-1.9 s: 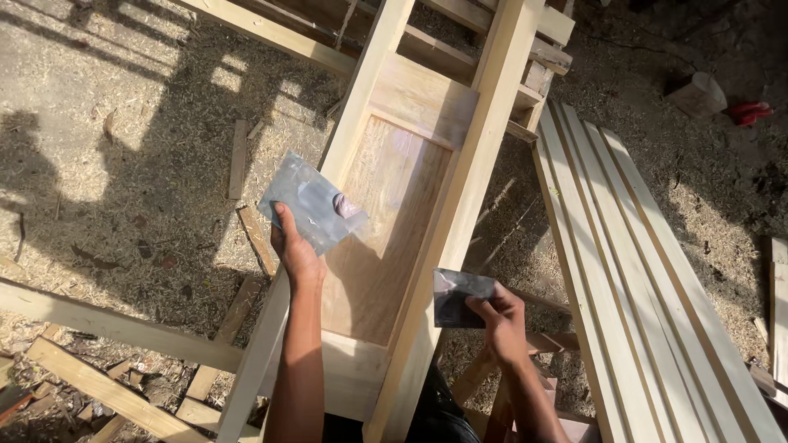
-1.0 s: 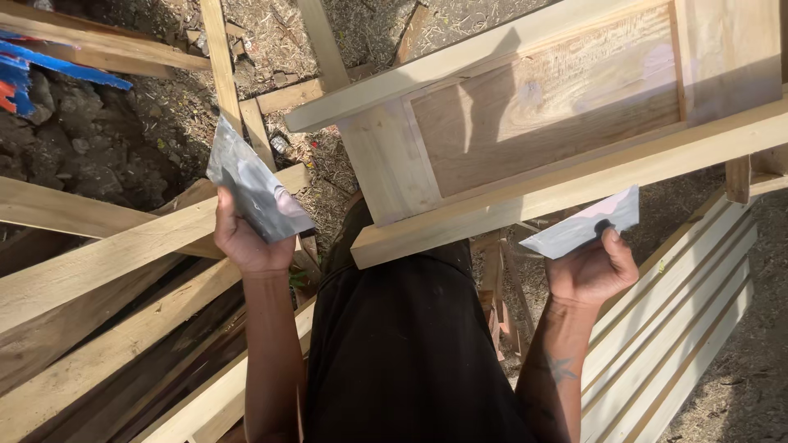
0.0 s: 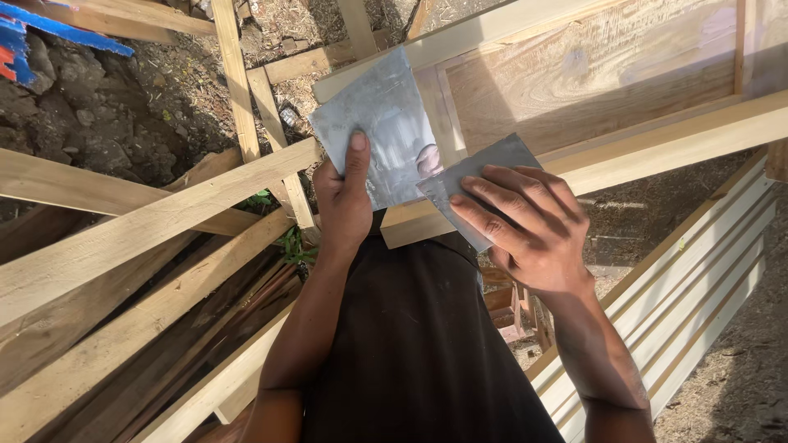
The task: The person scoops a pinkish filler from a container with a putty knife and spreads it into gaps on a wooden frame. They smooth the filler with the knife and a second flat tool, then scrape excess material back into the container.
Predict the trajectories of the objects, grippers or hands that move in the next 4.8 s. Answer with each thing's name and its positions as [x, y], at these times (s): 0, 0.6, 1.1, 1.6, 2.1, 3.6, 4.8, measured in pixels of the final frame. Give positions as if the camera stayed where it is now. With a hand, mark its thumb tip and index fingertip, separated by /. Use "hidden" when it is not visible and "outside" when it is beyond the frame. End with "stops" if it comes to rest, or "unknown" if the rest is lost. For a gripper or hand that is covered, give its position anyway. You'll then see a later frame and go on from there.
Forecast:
large metal plate with pink filler: [379, 129] outside outside outside outside outside outside
small metal putty scraper: [481, 187] [494, 182] [495, 145] [506, 140] [529, 134] [509, 133] [469, 103]
left hand: [358, 139]/[377, 161] outside outside outside outside outside outside
right hand: [480, 220]/[454, 200] [487, 189]/[496, 174] [491, 147]/[504, 145] [493, 143]/[501, 147] [511, 123]/[535, 133] [500, 107]/[530, 120] [456, 117]/[478, 101]

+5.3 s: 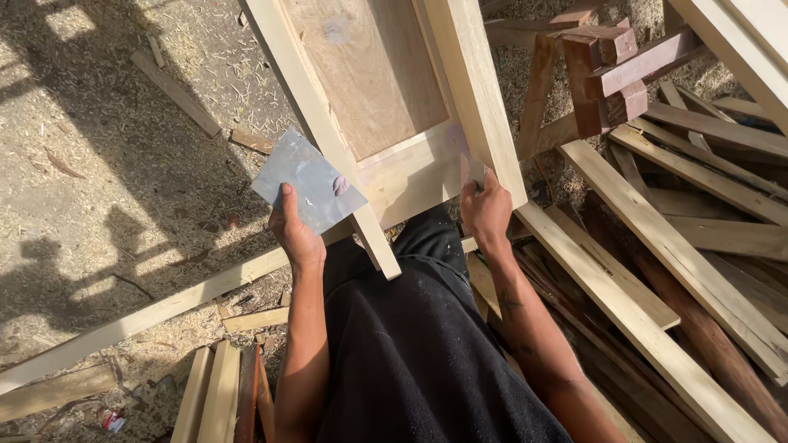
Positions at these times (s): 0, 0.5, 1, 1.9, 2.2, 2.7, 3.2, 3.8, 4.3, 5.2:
large metal plate with pink filler: [308, 183] [433, 155] [442, 182] [297, 144] [294, 183] [281, 172] [271, 204] [278, 204] [290, 193] [308, 194]
small metal putty scraper: [474, 171] [509, 228] [519, 229] [483, 159] [448, 141] [436, 152] [443, 148] [434, 142] [457, 134] [465, 166]
left hand: [284, 191]/[293, 176] [404, 154]/[410, 179] [414, 189]/[415, 218] [267, 158]/[279, 142] [265, 189]/[268, 174] [256, 177]/[260, 164] [245, 208]/[249, 193] [252, 209]/[253, 194] [268, 199]/[269, 180] [286, 201]/[285, 177]
right hand: [472, 187]/[476, 172] [514, 267]/[510, 233] [519, 235]/[517, 222] [481, 174]/[483, 152] [446, 160]/[452, 129] [437, 173]/[433, 142] [434, 163]/[437, 130] [429, 167]/[431, 133] [438, 152]/[443, 118] [475, 186]/[468, 166]

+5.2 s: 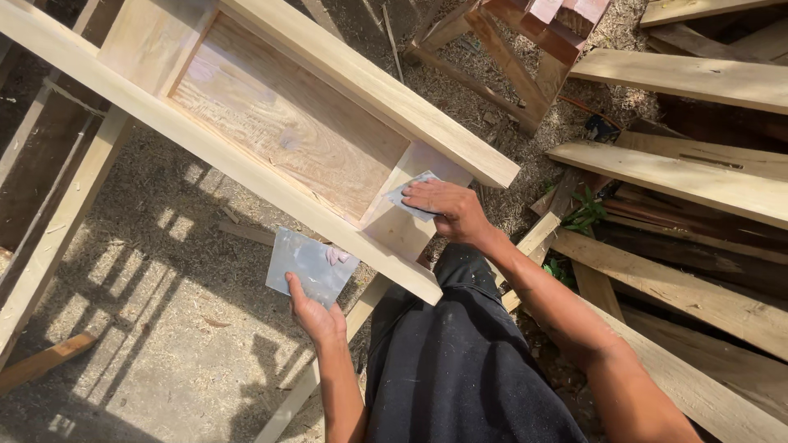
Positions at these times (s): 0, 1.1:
small metal putty scraper: [415, 196] [433, 298]
left hand: [288, 276]/[294, 262] [303, 293]/[326, 279]
right hand: [436, 208]/[413, 194] [433, 318]/[421, 309]

